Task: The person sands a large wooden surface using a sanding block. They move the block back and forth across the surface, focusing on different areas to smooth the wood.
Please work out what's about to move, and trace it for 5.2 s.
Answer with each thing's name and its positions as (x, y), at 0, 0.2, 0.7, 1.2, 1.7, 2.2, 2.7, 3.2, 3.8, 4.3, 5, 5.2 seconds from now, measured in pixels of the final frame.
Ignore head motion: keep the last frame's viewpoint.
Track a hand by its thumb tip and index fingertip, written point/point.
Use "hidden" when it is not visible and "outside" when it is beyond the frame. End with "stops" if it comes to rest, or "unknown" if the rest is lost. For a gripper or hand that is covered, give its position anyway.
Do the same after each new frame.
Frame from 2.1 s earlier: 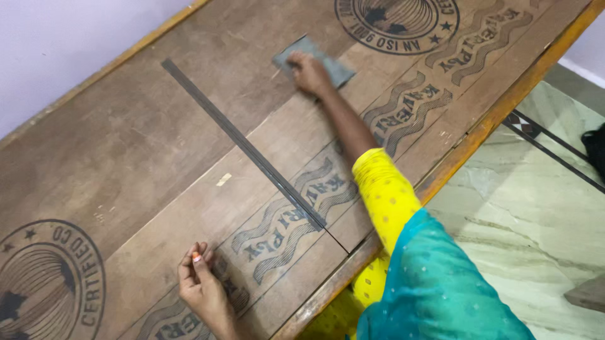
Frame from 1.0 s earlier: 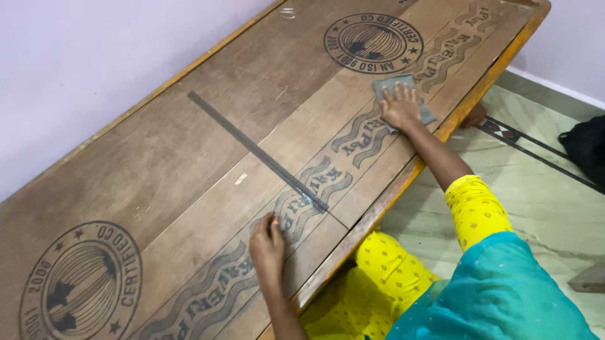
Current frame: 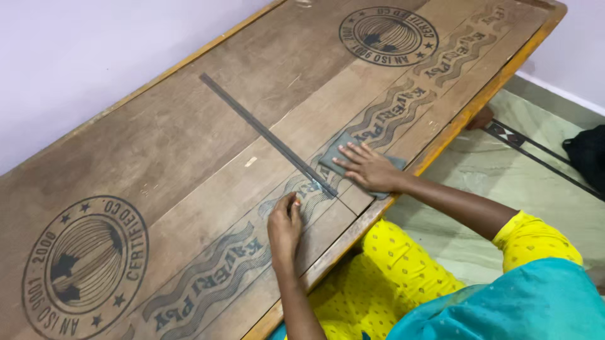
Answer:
gray folded sanding pad: (359, 164) (399, 125) (457, 72) (404, 75) (325, 151) (320, 219) (250, 166) (240, 129) (210, 321) (134, 266) (253, 132) (268, 124)
left hand: (295, 201)/(293, 193) (295, 198)/(292, 191) (291, 195)/(286, 190) (292, 194)/(288, 187) (282, 199)/(279, 192) (282, 202)/(280, 196) (275, 199)/(268, 194) (270, 190)/(262, 185) (249, 195)/(245, 190) (150, 311)/(147, 300) (144, 331)/(140, 319) (141, 327)/(139, 313)
right hand: (346, 172)/(334, 155) (384, 127)/(378, 110) (440, 65)/(448, 52) (386, 75)/(385, 60) (311, 160)/(300, 143) (314, 236)/(299, 227) (235, 173)/(223, 163) (223, 139)/(215, 127) (215, 338)/outside (115, 292)/(98, 280) (237, 139)/(230, 125) (252, 130)/(247, 116)

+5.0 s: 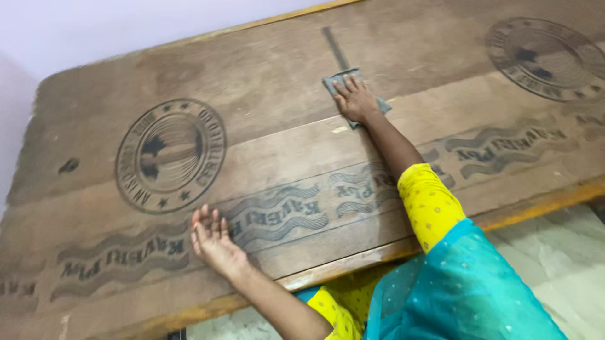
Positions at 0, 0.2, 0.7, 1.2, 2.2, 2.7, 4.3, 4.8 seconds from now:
gray folded sanding pad: (354, 97) (372, 96) (535, 123) (528, 146) (538, 175) outside (485, 54) outside
left hand: (197, 224)/(197, 213) (196, 220)/(198, 208) (193, 212)/(197, 200) (206, 200)/(209, 189) (219, 190)/(222, 182) unknown
right hand: (336, 98)/(335, 81) (355, 95)/(355, 79) (518, 110)/(531, 97) (498, 135)/(516, 119) (523, 178)/(525, 160) outside (472, 38)/(476, 39) outside

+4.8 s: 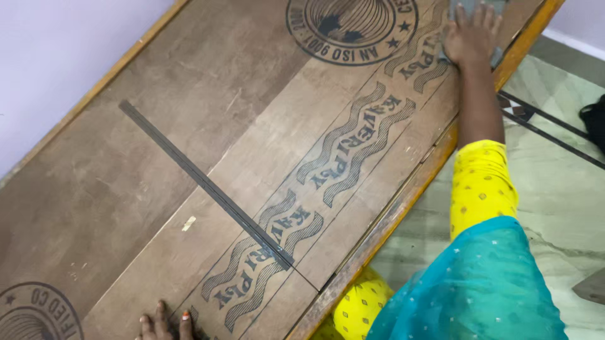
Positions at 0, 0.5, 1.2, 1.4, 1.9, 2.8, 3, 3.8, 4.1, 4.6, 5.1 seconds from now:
gray folded sanding pad: (473, 31) (466, 71) (338, 127) (294, 147) (252, 217) (429, 103) (452, 93) (289, 304) outside (218, 319) outside
left hand: (187, 308)/(160, 299) (190, 302)/(160, 297) (230, 324)/(207, 302) (230, 324)/(207, 302) (226, 320)/(204, 297) (210, 314)/(198, 296) (209, 314)/(197, 298) outside outside (235, 306)/(214, 294) (153, 322)/(120, 331)
right hand: (451, 22)/(461, 3) (444, 67)/(454, 47) (313, 130)/(317, 108) (271, 153)/(271, 131) (244, 234)/(233, 210) (411, 106)/(411, 83) (429, 93)/(437, 73) (275, 337)/(270, 294) outside (238, 309)/(219, 311) (235, 292)/(218, 299)

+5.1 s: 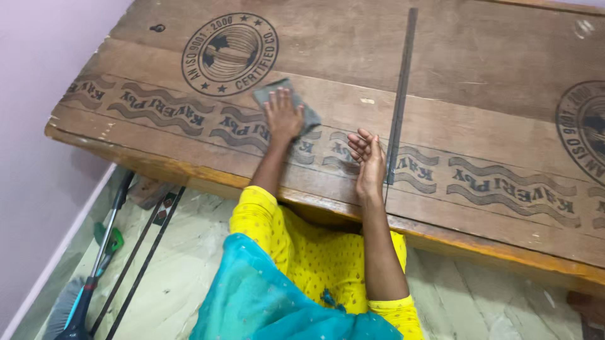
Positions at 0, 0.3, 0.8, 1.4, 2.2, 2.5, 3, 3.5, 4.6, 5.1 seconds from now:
gray folded sanding pad: (285, 109) (183, 125) (142, 118) (272, 58) (373, 64) (357, 58) (246, 44) (96, 87) (154, 121) (154, 118)
left hand: (300, 105)/(285, 89) (198, 117)/(178, 107) (157, 105)/(134, 101) (291, 57)/(277, 42) (389, 69)/(386, 52) (372, 62)/(367, 44) (260, 37)/(248, 25) (111, 76)/(90, 70) (170, 113)/(151, 104) (171, 110)/(151, 102)
right hand: (377, 136)/(359, 131) (357, 135)/(341, 134) (282, 159)/(286, 137) (281, 150)/(287, 132) (282, 143)/(284, 127) (289, 141)/(288, 125) (288, 130)/(288, 118) (304, 134)/(306, 121) unknown

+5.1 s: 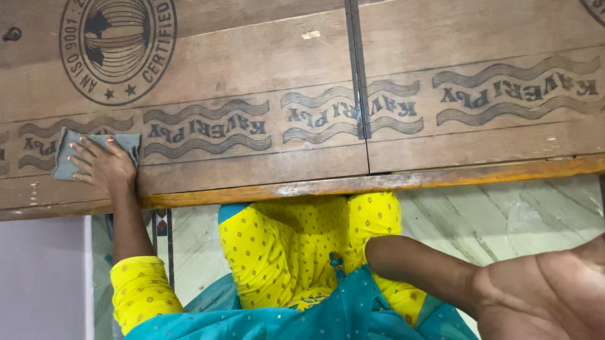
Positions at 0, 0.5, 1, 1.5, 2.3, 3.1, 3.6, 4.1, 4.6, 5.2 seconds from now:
gray folded sanding pad: (96, 156) (100, 157) (109, 150) (208, 110) (344, 98) (232, 139) (105, 192) (57, 193) (64, 125) outside
left hand: (108, 139)/(80, 138) (109, 139)/(81, 137) (120, 131)/(90, 129) (229, 100)/(202, 84) (369, 109)/(358, 74) (259, 136)/(228, 115) (117, 173)/(87, 177) (60, 170)/(30, 182) (79, 103)/(44, 107) outside

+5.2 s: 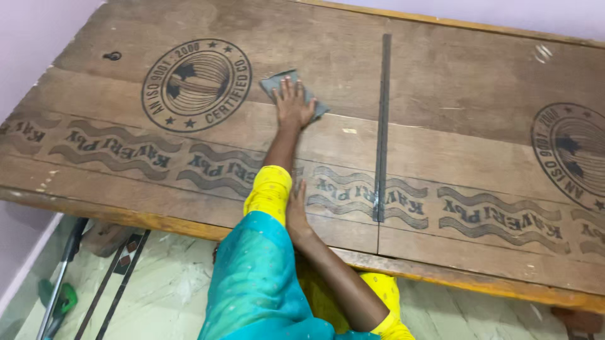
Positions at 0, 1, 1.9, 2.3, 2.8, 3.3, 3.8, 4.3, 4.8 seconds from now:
gray folded sanding pad: (292, 96) (268, 66) (60, 143) (140, 123) (314, 111) (325, 132) (137, 147) (46, 172) (161, 176)
left hand: (314, 99)/(297, 79) (288, 66)/(274, 49) (84, 125)/(51, 123) (167, 111)/(139, 102) (338, 115)/(322, 94) (342, 144)/(337, 118) (166, 141)/(144, 124) (78, 160)/(45, 153) (188, 172)/(165, 154)
right hand: (268, 211)/(269, 187) (316, 157)/(327, 137) (318, 154)/(328, 138) (318, 155)/(329, 140) (352, 144)/(361, 129) (369, 145)/(368, 133) (363, 147)/(359, 139) (340, 146)/(336, 141) (324, 163)/(317, 158)

